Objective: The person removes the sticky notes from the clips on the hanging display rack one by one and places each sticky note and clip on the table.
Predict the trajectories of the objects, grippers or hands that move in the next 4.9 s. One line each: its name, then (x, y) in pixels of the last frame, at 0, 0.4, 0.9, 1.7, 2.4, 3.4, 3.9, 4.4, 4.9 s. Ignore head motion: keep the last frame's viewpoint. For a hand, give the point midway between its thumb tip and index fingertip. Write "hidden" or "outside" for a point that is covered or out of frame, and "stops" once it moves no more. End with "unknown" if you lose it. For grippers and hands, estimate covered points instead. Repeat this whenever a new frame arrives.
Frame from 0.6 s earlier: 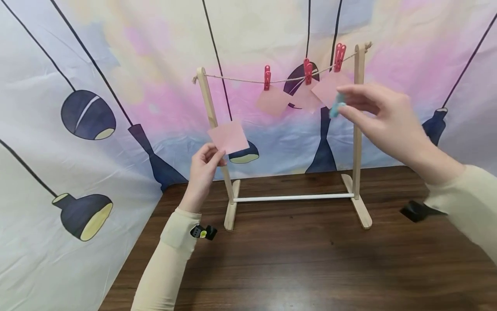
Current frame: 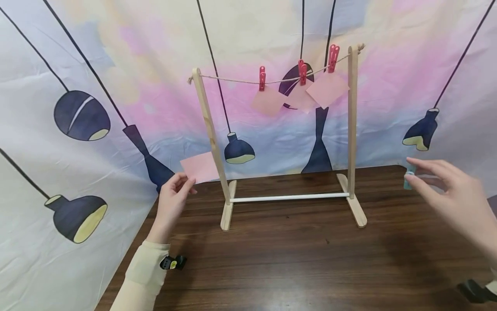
pink sticky note: (200, 168) (188, 185) (189, 200) (191, 213) (190, 217) (191, 220) stops
light blue clothespin: (409, 175) (419, 195) (410, 204) (399, 210) (394, 212) (394, 216) stops
left hand: (187, 179) (175, 196) (175, 208) (176, 221) (174, 225) (171, 220) (179, 204) (211, 180) (244, 150)
right hand: (403, 167) (411, 187) (401, 202) (393, 208) (389, 209) (389, 205) (386, 173) (341, 141) (295, 110)

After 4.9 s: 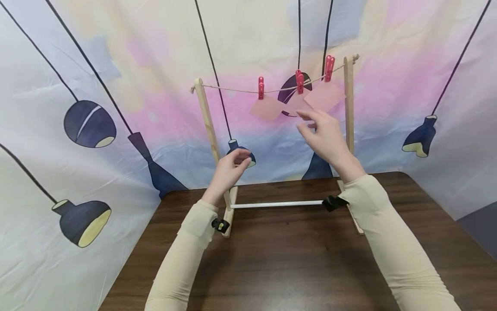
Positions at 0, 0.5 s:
left hand: (244, 156) (253, 130)
right hand: (293, 117) (269, 96)

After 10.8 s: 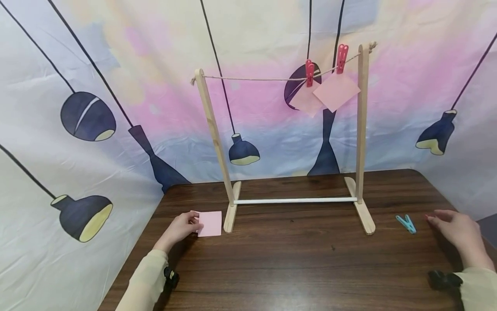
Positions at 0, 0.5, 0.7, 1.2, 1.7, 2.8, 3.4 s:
left hand: (194, 223) (196, 221) (195, 220) (201, 210) (219, 196) (258, 132) (280, 105)
right hand: (434, 216) (432, 216) (432, 215) (444, 202) (431, 169) (380, 91) (344, 76)

